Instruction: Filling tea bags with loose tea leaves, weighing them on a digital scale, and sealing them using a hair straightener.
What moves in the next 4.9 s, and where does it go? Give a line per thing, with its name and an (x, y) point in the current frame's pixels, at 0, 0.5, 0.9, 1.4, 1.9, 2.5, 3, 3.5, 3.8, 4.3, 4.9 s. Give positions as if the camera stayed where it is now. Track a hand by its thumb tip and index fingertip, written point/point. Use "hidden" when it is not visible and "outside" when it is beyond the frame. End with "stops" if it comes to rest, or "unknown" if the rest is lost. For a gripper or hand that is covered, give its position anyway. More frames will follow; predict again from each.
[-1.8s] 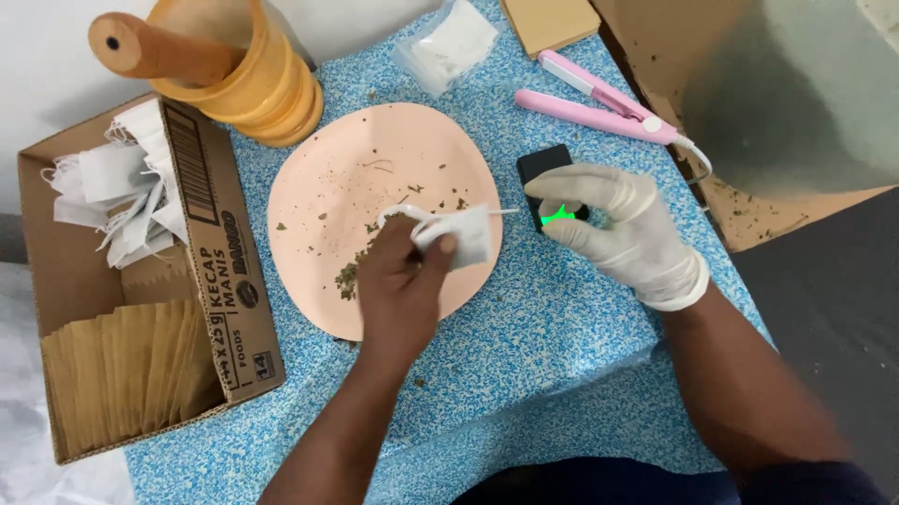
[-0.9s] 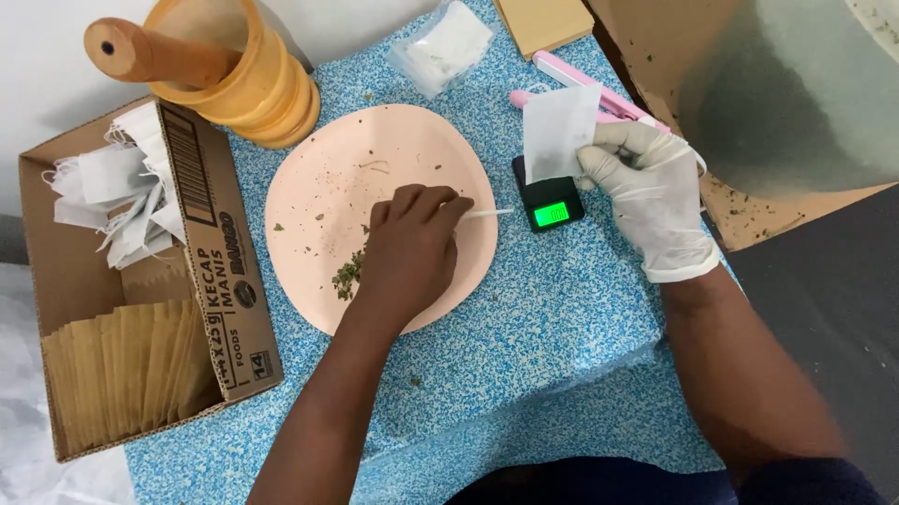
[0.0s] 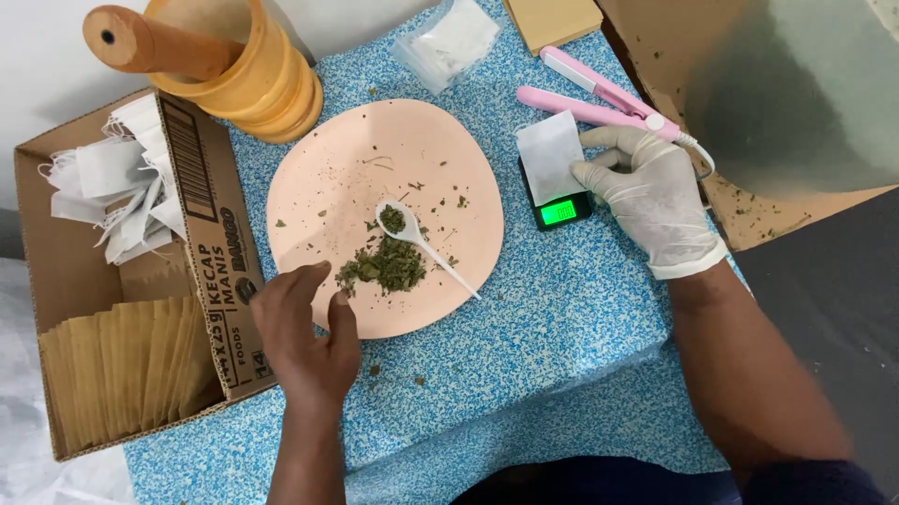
right hand: (570, 165)/(582, 139) (570, 168)/(586, 139) (573, 158)/(589, 134) (583, 152)/(589, 135) (581, 150)/(589, 135) (584, 148)/(591, 134) (581, 150)/(589, 135) (577, 156)/(586, 136) (576, 155)/(585, 136) (575, 159)/(583, 138) (571, 173)/(570, 131)

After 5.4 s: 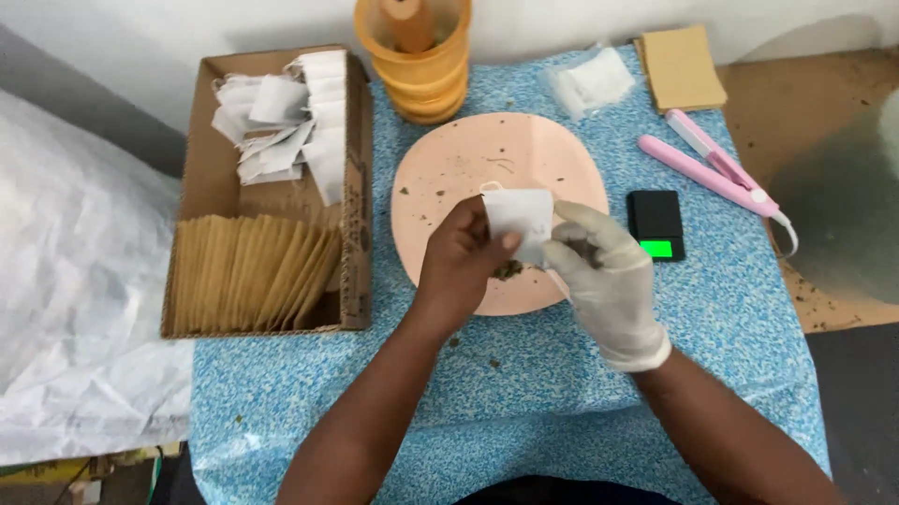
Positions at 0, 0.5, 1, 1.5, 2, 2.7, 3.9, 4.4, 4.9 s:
white tea bag: (518, 222) (481, 209) (471, 213) (485, 212) (490, 229) (499, 204) (504, 203) (502, 202) (496, 200)
white plastic spoon: (556, 281) (520, 236) (539, 229) (548, 193) (544, 215) (562, 197) (561, 199) (561, 199) (575, 196)
left hand: (514, 231)/(504, 198) (460, 208)/(464, 209) (459, 207)/(459, 208) (461, 222)/(464, 214) (472, 230)/(478, 214) (476, 227)/(458, 185) (472, 225)/(463, 186) (471, 222)/(467, 189) (464, 218)/(461, 187)
right hand: (541, 246)/(558, 208) (534, 257)/(541, 251) (559, 246)/(563, 239) (577, 203)/(569, 189) (564, 226)/(559, 220) (588, 202)/(570, 203) (574, 203)/(560, 199) (574, 203)/(565, 200) (590, 201)/(577, 196)

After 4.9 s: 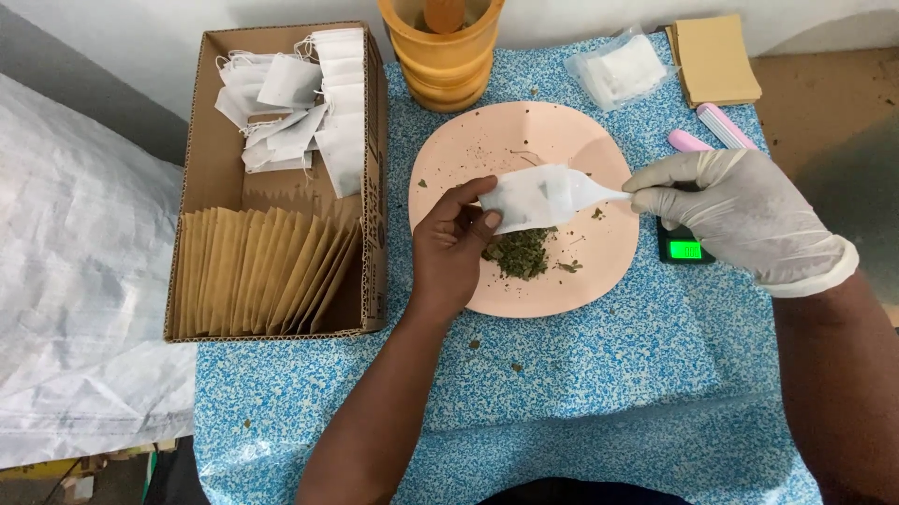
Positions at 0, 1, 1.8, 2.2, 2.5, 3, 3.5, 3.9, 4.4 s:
white tea bag: (528, 198) (476, 186) (531, 211) (521, 219) (512, 217) (505, 210) (504, 220) (508, 221) (513, 220)
white plastic spoon: (612, 195) (592, 218) (604, 219) stops
left hand: (495, 216)/(492, 182) (492, 216)/(478, 176) (510, 226)/(518, 190) (509, 220)/(523, 200) (495, 219)/(505, 206) (499, 220)/(494, 231) (490, 229)/(497, 211) (497, 229)/(502, 209) (503, 227)/(508, 209)
right hand: (633, 202)/(619, 196) (614, 229)/(612, 220) (553, 216)/(559, 217) (541, 221)/(546, 215) (574, 210)/(577, 197) (748, 205)/(716, 200) (728, 217)/(700, 208) (725, 212)/(699, 209) (722, 210)/(698, 211)

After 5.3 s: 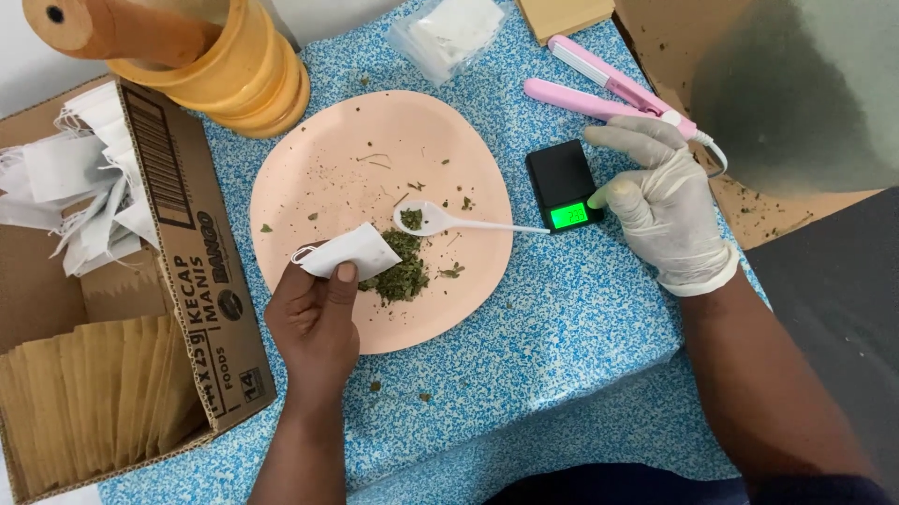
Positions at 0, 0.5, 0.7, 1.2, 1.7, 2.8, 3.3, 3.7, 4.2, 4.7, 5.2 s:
white tea bag: (350, 252) (350, 251) (355, 251) (519, 205) (547, 194) (564, 159) stops
left hand: (345, 270)/(340, 244) (343, 269)/(341, 246) (350, 269)/(345, 241) (511, 216)/(514, 195) (528, 195)/(529, 183) (321, 323)/(323, 311) (327, 317)/(328, 301) (296, 252)/(295, 229) (300, 254)/(303, 239) (314, 255)/(312, 244) (311, 256)/(312, 246)
right hand: (615, 188)/(589, 210) (598, 197)/(586, 211) (634, 190)/(598, 165) (555, 229)/(552, 193) (570, 186)/(580, 169) (586, 161)/(592, 141) (600, 152)/(597, 134) (608, 139)/(601, 135) stops

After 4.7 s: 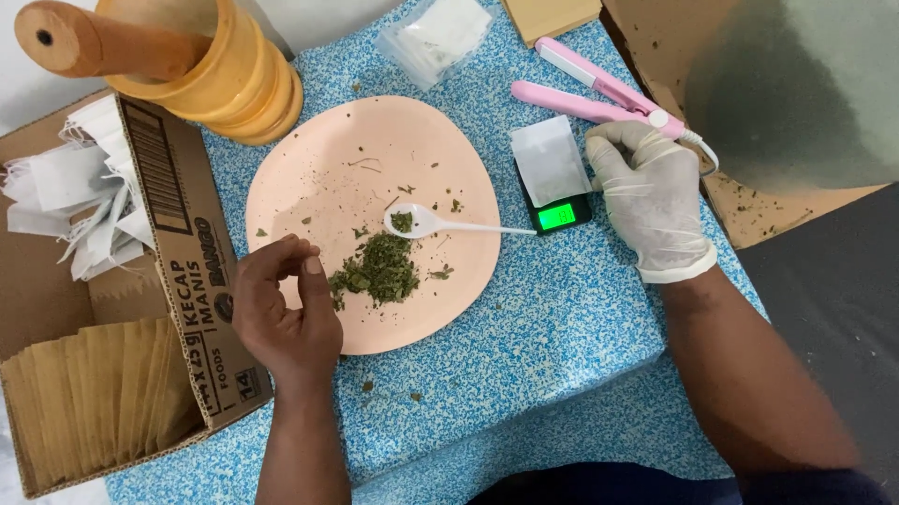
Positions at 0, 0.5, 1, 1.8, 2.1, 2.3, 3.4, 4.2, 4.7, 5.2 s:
white tea bag: (551, 160) (551, 160) (551, 160) (547, 161) (549, 162) (542, 160) (349, 253) (344, 216) (340, 214) (341, 222)
pink hair straightener: (601, 95) (601, 95) (601, 95) (601, 95) (601, 95) (601, 95) (601, 95) (588, 85) (587, 63) (400, 192)
left hand: (302, 258)/(299, 247) (299, 259)/(299, 249) (301, 258)/(297, 247) (300, 261)/(300, 250) (295, 265)/(296, 251) (307, 263)/(307, 247) (360, 265)/(364, 203) (333, 227)/(311, 221) (327, 225)/(313, 195) (329, 230)/(323, 200)
right hand: (593, 138)/(586, 136) (591, 137)/(585, 136) (591, 139)/(584, 136) (577, 156)/(580, 136) (580, 158)/(585, 127) (561, 173)/(574, 135) (354, 235)/(358, 194) (574, 103)/(594, 71) (587, 103)/(591, 47) (416, 226)/(394, 159)

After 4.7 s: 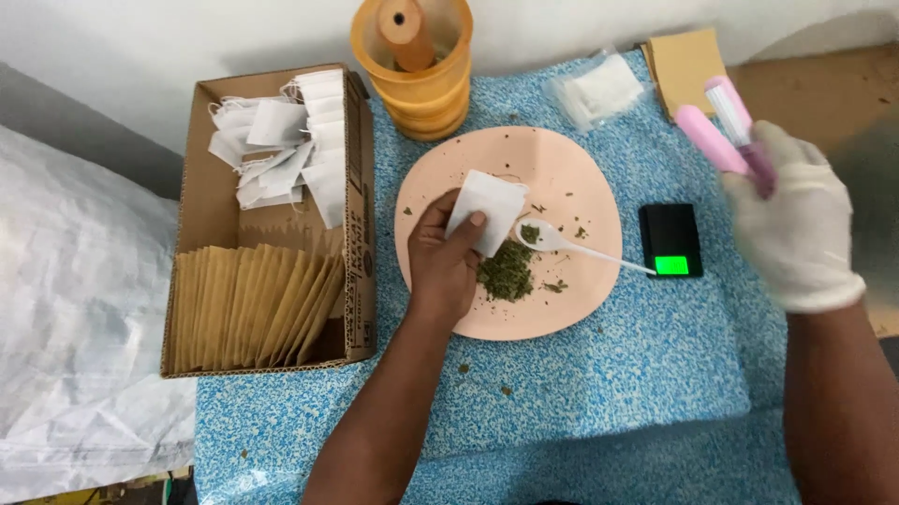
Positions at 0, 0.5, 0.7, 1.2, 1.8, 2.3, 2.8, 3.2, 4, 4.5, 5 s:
white tea bag: (486, 212) (489, 218) (492, 221) (498, 230) (498, 232) (502, 229) (492, 228) (490, 231) stops
pink hair straightener: (736, 144) (564, 204) (552, 209) (545, 213) (543, 212) (547, 213) (546, 218) stops
left hand: (479, 217)/(465, 191) (483, 221)/(477, 197) (489, 225)/(480, 200) (495, 222)/(490, 201) (496, 224)/(491, 202) (492, 221)/(492, 208) (495, 220)/(500, 209) (496, 223)/(501, 211) stops
right hand: (731, 175)/(747, 133) (574, 235)/(572, 177) (560, 237)/(560, 186) (546, 232)/(555, 186) (545, 228)/(553, 190) (553, 235)/(560, 198) (551, 240)/(563, 204) stops

